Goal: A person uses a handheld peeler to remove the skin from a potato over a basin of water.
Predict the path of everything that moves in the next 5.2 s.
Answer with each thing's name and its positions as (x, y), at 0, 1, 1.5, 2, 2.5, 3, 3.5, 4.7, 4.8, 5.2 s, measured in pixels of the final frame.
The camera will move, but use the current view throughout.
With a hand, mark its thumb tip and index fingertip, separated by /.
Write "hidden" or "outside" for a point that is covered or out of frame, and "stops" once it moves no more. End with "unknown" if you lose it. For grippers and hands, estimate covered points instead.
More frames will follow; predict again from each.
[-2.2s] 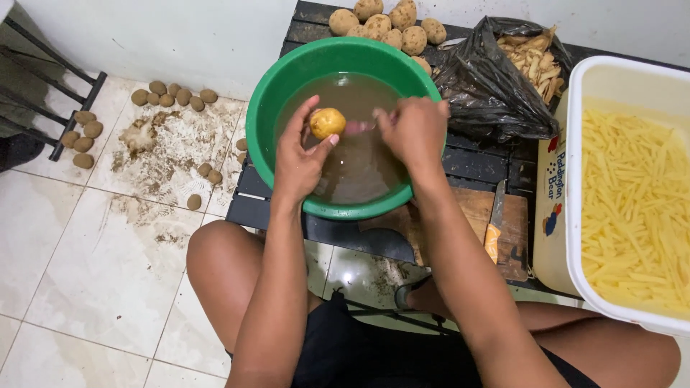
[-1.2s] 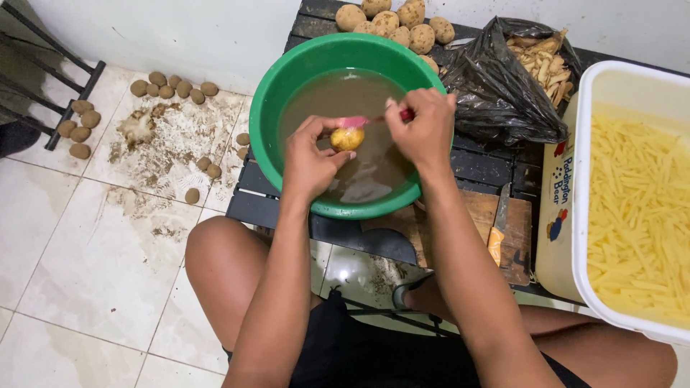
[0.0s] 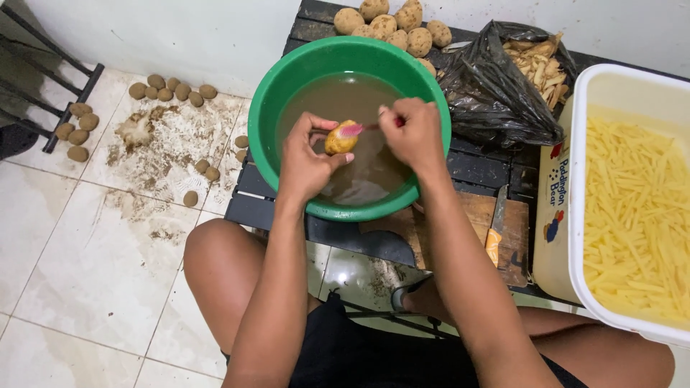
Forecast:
right hand: (382, 114)/(396, 131) (398, 102)/(410, 123) (391, 102)/(404, 124) (382, 109)/(398, 124) (376, 111)/(391, 128) (370, 118)/(385, 130) (365, 118)/(384, 133) (370, 112)/(390, 127) (371, 112)/(389, 126) (382, 106)/(399, 124)

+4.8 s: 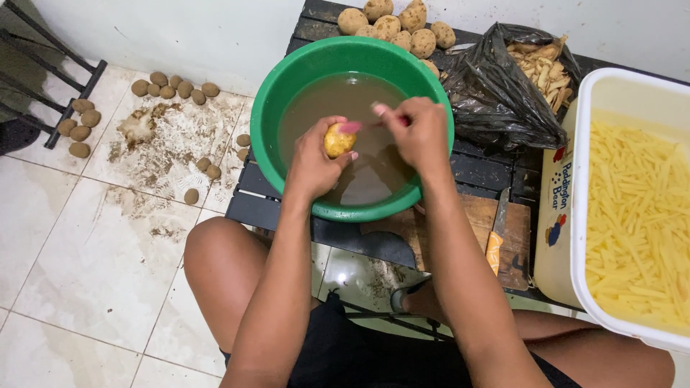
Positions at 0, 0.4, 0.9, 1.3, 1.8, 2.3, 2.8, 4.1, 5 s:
wet yellow potato: (340, 139) (338, 137) (323, 125) (320, 123) (338, 139) (343, 144) (342, 144) (333, 135) (336, 131)
pink toothbrush: (375, 123) (379, 119) (369, 148) (371, 133) (375, 134) (381, 125) (382, 126) (391, 112) (374, 123)
left hand: (357, 158)/(345, 122) (353, 158)/(342, 122) (341, 139)/(329, 100) (338, 130)/(317, 101) (357, 155)/(343, 124) (357, 163)/(349, 129) (354, 162)/(343, 130) (342, 147)/(341, 115) (354, 152)/(336, 112)
right hand: (374, 112)/(391, 126) (384, 107)/(401, 125) (372, 132)/(391, 145) (374, 124)/(394, 133) (380, 113)/(398, 132) (392, 108)/(405, 129) (392, 109)/(404, 130) (404, 94)/(419, 117) (378, 115)/(392, 120)

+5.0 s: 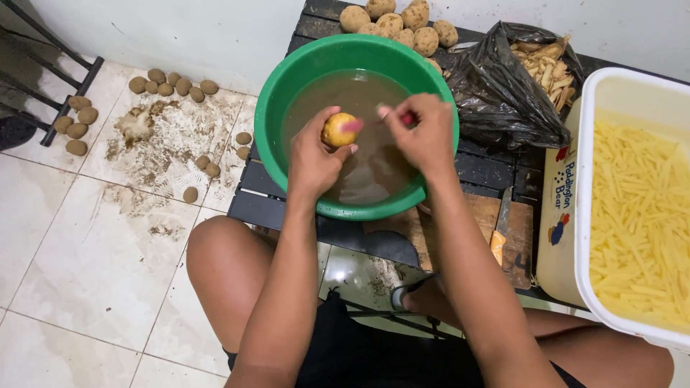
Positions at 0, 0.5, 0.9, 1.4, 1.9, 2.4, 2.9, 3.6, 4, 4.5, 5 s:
wet yellow potato: (340, 129) (346, 132) (346, 134) (341, 137) (344, 141) (343, 130) (356, 126) (338, 123) (336, 127) (333, 130) (342, 135)
pink toothbrush: (378, 122) (383, 116) (382, 117) (380, 118) (373, 131) (379, 121) (376, 120) (389, 110) (376, 126) (366, 139) (383, 120)
left hand: (358, 150)/(340, 110) (362, 152)/(346, 110) (360, 153)/(346, 112) (353, 157)/(347, 113) (350, 160)/(352, 115) (354, 150)/(343, 107) (333, 130)/(346, 103) (314, 128)/(330, 96) (310, 126)/(331, 102) (309, 127)/(331, 105) (318, 131)/(343, 114)
right hand: (383, 113)/(397, 119) (388, 107)/(404, 115) (388, 108)/(403, 117) (385, 109)/(402, 116) (375, 118)/(394, 122) (385, 113)/(395, 121) (376, 110)/(383, 118) (397, 107)/(415, 113) (379, 114)/(394, 122) (370, 125)/(388, 129) (390, 106)/(406, 119)

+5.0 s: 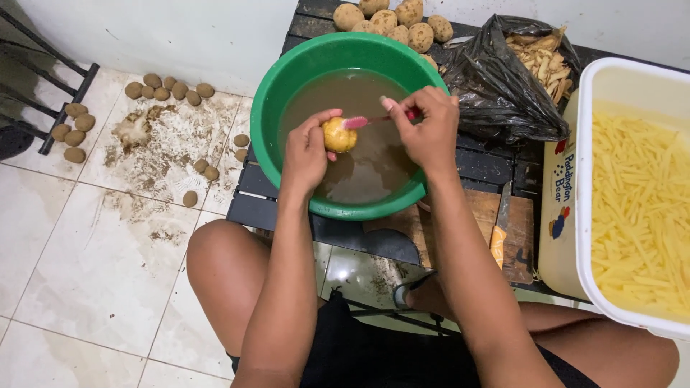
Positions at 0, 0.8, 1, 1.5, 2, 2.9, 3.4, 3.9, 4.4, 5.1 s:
wet yellow potato: (339, 135) (340, 135) (340, 134) (345, 136) (344, 137) (339, 138) (337, 140) (337, 141) (339, 145) (323, 124)
pink toothbrush: (379, 119) (373, 129) (377, 123) (370, 130) (376, 125) (367, 144) (368, 145) (376, 121) (366, 134) (380, 122)
left hand: (315, 131)/(339, 114) (317, 130)/(340, 113) (325, 135)/(341, 113) (352, 154)/(347, 117) (348, 155)/(347, 117) (333, 135)/(351, 119) (329, 125)/(347, 124) (318, 113)/(347, 127) (323, 114)/(357, 132) (333, 130)/(325, 105)
right hand: (386, 103)/(402, 116) (373, 114)/(393, 125) (381, 108)/(396, 121) (373, 116)/(391, 126) (378, 107)/(400, 116) (378, 131)/(392, 132) (372, 133)/(389, 137) (382, 106)/(398, 120) (367, 121)/(385, 127) (384, 110)/(402, 120)

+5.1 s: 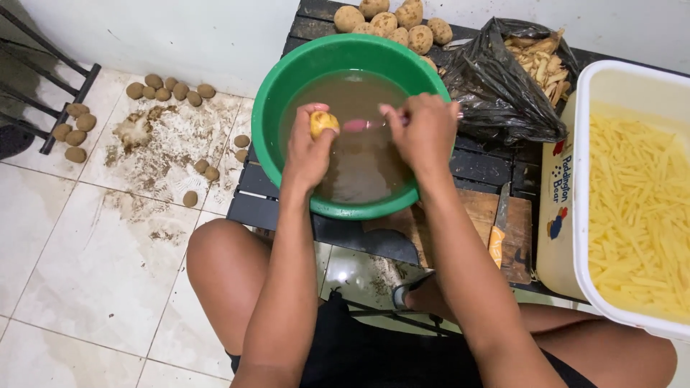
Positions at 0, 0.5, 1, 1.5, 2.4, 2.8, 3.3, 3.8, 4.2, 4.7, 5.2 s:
wet yellow potato: (323, 125) (339, 127) (341, 135) stops
pink toothbrush: (379, 124) (382, 114) (377, 119) (367, 134) (370, 129) (378, 116) (370, 128) (370, 125) (370, 125) (373, 124) (376, 119)
left hand: (333, 131)/(325, 107) (351, 141)/(335, 112) (357, 147)/(342, 115) (356, 153)/(345, 120) (354, 154)/(343, 113) (354, 154)/(342, 111) (357, 145)/(342, 108) (357, 152)/(342, 115) (353, 150)/(346, 114) (357, 150)/(340, 109) (351, 153)/(347, 111)
right hand: (383, 112)/(401, 122) (388, 104)/(402, 116) (382, 108)/(395, 120) (366, 122)/(384, 130) (371, 118)/(385, 127) (384, 107)/(396, 118) (372, 117)/(383, 125) (372, 115)/(386, 123) (374, 115)/(387, 126) (376, 112)/(390, 123) (383, 108)/(398, 120)

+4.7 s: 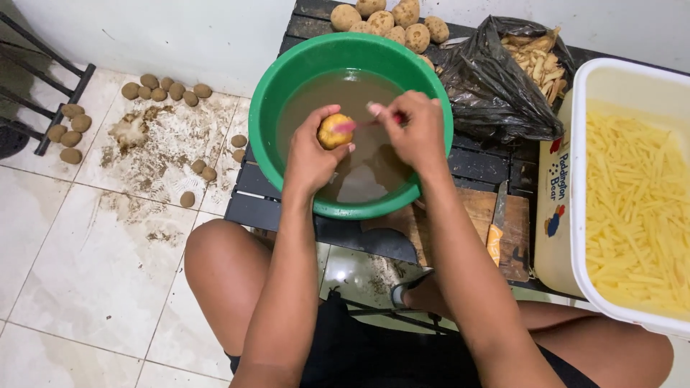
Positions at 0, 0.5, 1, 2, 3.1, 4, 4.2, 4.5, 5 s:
wet yellow potato: (335, 131) (337, 133) (340, 137) (335, 116) (332, 116) (351, 130) (380, 158) (383, 179) (367, 176)
pink toothbrush: (371, 122) (373, 117) (374, 120) (470, 150) (469, 210) stops
white plastic tub of potato strips: (627, 190) (627, 190) (627, 190) (627, 190) (627, 190) (627, 190) (666, 213) (666, 203) (680, 184)
left hand: (355, 148)/(338, 107) (348, 152)/(344, 110) (347, 154)/(349, 111) (355, 127)/(332, 99) (356, 129)/(333, 98) (366, 142)/(347, 114) (395, 171)/(377, 141) (398, 191)/(381, 162) (381, 183)/(358, 157)
right hand: (374, 110)/(388, 121) (381, 106)/(396, 118) (375, 108)/(391, 119) (470, 171)/(482, 165) unknown

